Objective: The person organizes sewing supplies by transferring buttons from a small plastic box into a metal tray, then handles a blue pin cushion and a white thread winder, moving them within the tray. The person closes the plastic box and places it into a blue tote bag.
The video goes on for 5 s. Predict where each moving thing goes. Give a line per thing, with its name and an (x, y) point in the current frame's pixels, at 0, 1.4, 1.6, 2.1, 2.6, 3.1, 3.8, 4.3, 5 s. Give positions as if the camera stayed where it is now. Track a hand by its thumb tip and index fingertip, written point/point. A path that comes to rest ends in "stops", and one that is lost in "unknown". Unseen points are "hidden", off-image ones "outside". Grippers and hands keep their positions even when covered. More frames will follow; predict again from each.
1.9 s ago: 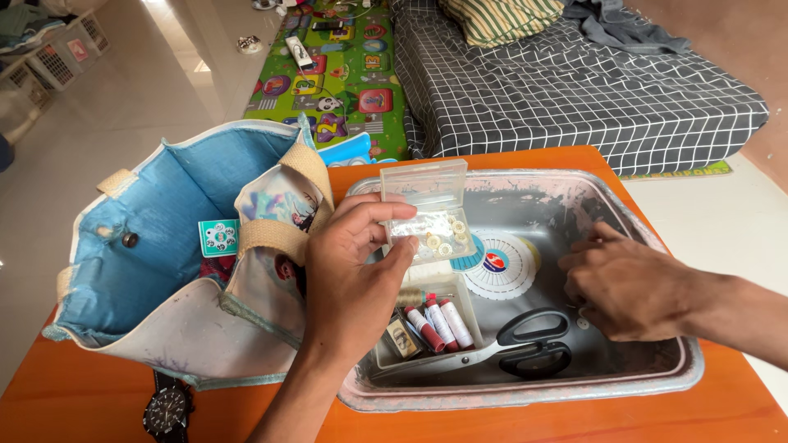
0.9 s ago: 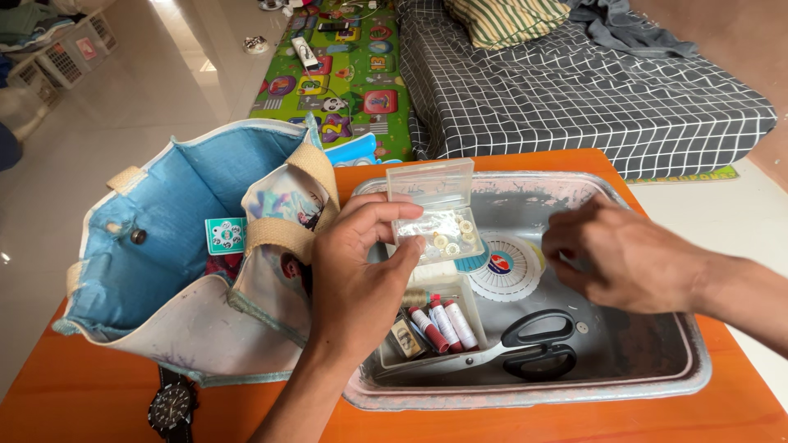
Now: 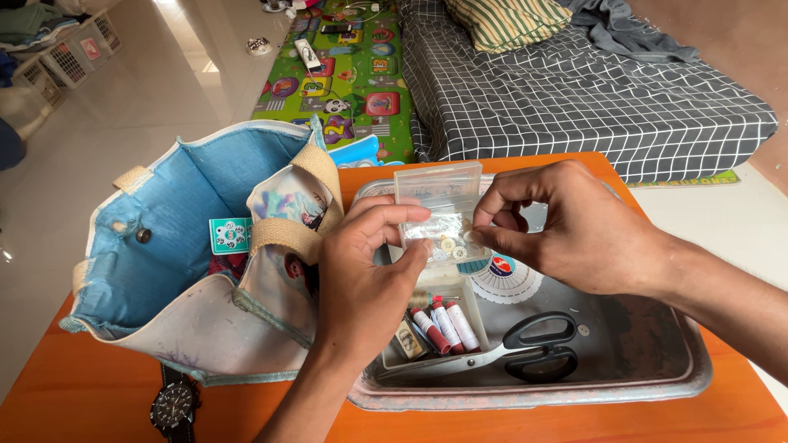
small white button: (584, 330) (584, 330) (584, 330) hidden hidden hidden (473, 232) hidden hidden
right hand: (472, 239)/(482, 238) (525, 254)/(492, 225) (538, 251)/(516, 231) (589, 354)/(596, 326) (580, 336)/(597, 326) (585, 306)/(592, 297) (476, 230)/(480, 234) (502, 205)/(500, 212) (475, 234)/(460, 224)

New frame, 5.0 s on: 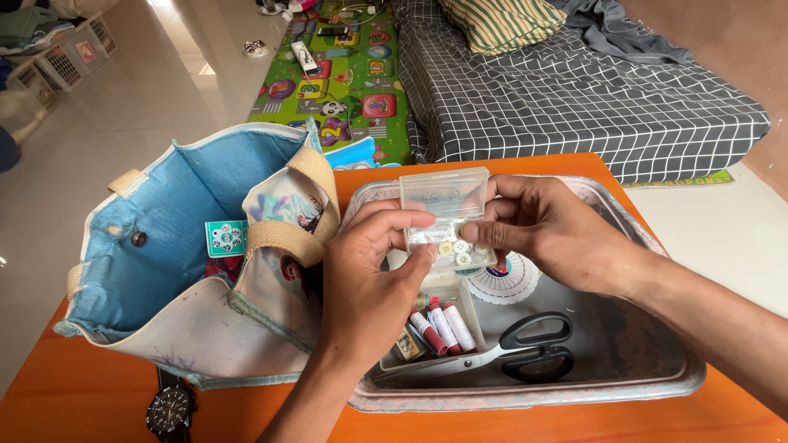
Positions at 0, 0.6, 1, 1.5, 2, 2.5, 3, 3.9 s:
clear plastic button box: (447, 226) (440, 214) (432, 209) (436, 205) (441, 206) (445, 214) (445, 211) (449, 217)
left hand: (433, 251)/(432, 223) (431, 239)/(425, 213) (439, 235)/(419, 211) (428, 211)/(422, 203) (410, 214)/(423, 199) (404, 209)/(380, 193) (430, 220)/(399, 193) (419, 232)/(412, 199)
right hand: (471, 234)/(456, 225) (466, 229)/(446, 204) (464, 220)/(445, 200) (487, 197)/(450, 193) (486, 199)/(456, 180) (490, 200)/(459, 184) (497, 195)/(463, 186) (481, 244)/(475, 200)

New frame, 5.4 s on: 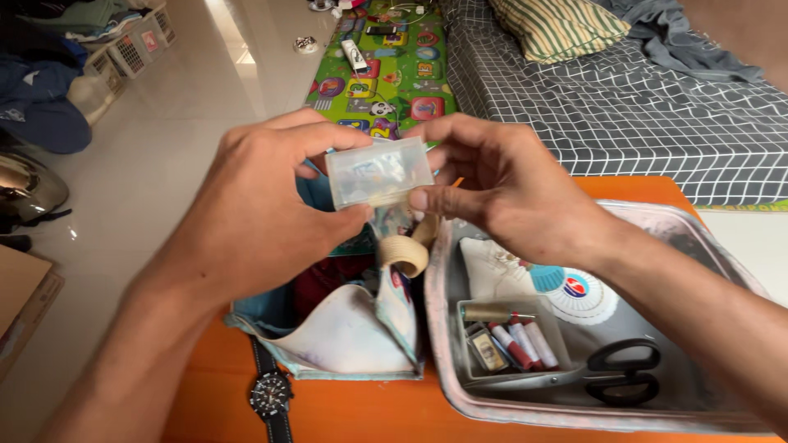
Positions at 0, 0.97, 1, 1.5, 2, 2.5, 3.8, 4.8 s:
clear plastic button box: (379, 174) (395, 252) (394, 254) (376, 264) (223, 268) stops
blue-lined tote bag: (335, 283) (376, 258) (375, 258) (366, 252) (208, 269) stops
round blue needle case: (547, 276) (547, 276) (547, 276) (547, 276) (547, 276) (547, 276) (547, 276) (476, 250)
left hand: (362, 208)/(370, 150) (357, 250)/(362, 236) (360, 252)/(366, 237) (348, 260)/(362, 245) (337, 214)/(337, 204) (399, 237)/(384, 225) (449, 400)/(433, 394) (423, 259)/(405, 262)
right hand: (418, 201)/(399, 152) (507, 235)/(478, 238) (509, 237)/(477, 239) (502, 232)/(443, 221) (496, 217)/(441, 177) (554, 233)/(510, 214) (558, 274)/(539, 245) (477, 286)/(469, 242)

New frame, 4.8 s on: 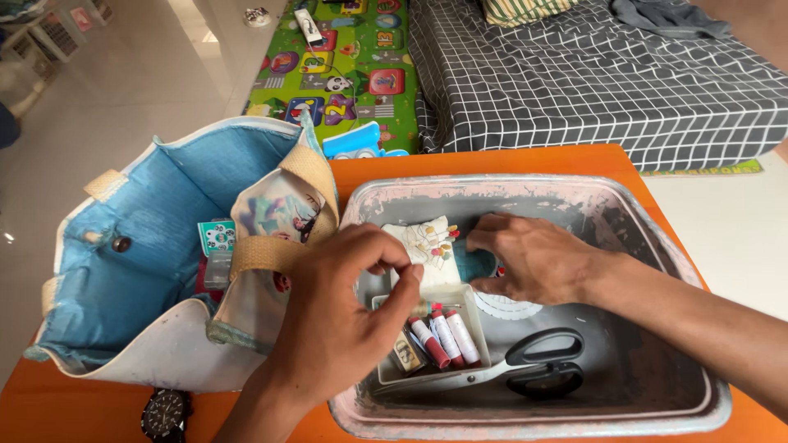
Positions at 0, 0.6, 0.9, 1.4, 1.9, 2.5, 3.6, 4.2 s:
round blue needle case: (474, 258) (474, 273) (463, 311) (455, 324) (449, 326) (444, 314) (440, 329) (437, 332)
left hand: (416, 271)/(397, 274) (416, 247)/(402, 244) (435, 255)/(420, 204) (437, 265)/(431, 197) (437, 287)/(440, 200) (414, 263)/(431, 175) (396, 233)/(450, 179) (385, 206)/(456, 212)
right hand: (477, 290)/(469, 242) (480, 286)/(466, 210) (471, 294)/(463, 224) (465, 290)/(458, 221) (458, 293)/(457, 225) (448, 293)/(460, 218) (451, 308)/(449, 220) (463, 307)/(444, 203)

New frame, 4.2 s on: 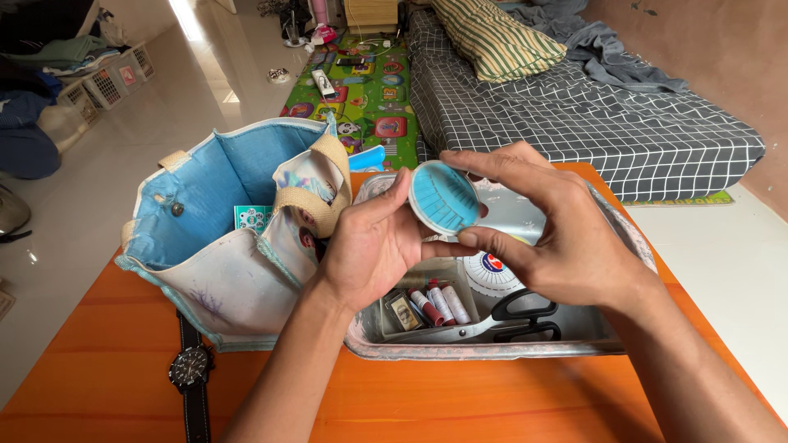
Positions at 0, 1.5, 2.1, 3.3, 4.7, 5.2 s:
left hand: (399, 171)/(457, 178) (392, 161)/(462, 169) (390, 163)/(461, 170) (405, 170)/(466, 168) (399, 175)/(446, 150) (404, 179)/(440, 150)
right hand: (462, 246)/(448, 157) (467, 233)/(444, 181) (462, 234)/(449, 182) (445, 237)/(448, 174) (458, 236)/(446, 173) (461, 228)/(445, 173)

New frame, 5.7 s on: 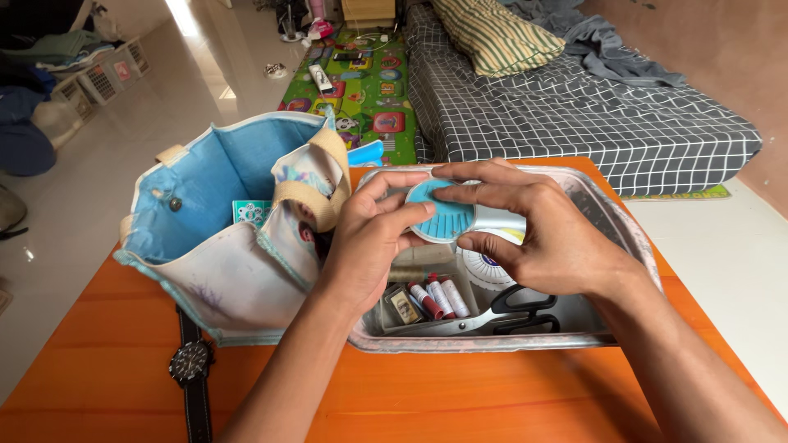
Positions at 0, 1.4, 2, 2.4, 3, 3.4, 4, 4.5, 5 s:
round blue needle case: (440, 210) (392, 215) (393, 214) (396, 219) (417, 251) (418, 291) (413, 297) stops
white round pin wheel: (492, 260) (492, 260) (492, 260) (492, 260) (492, 260) (488, 253) (488, 250) (500, 192) (390, 176)
left hand: (425, 206)/(428, 181) (381, 210)/(375, 182) (384, 210)/(377, 188) (387, 212)/(386, 191) (408, 243)/(416, 223) (408, 284)/(416, 271) (397, 284)/(410, 266) (411, 221)/(394, 192) (373, 187)/(342, 150)
right hand: (458, 248)/(432, 194) (474, 216)/(465, 211) (466, 217)/(454, 212) (470, 218)/(462, 215) (489, 218)/(477, 222) (481, 256)/(482, 225) (485, 245)/(484, 217) (507, 168)/(503, 157) (464, 165)/(457, 171)

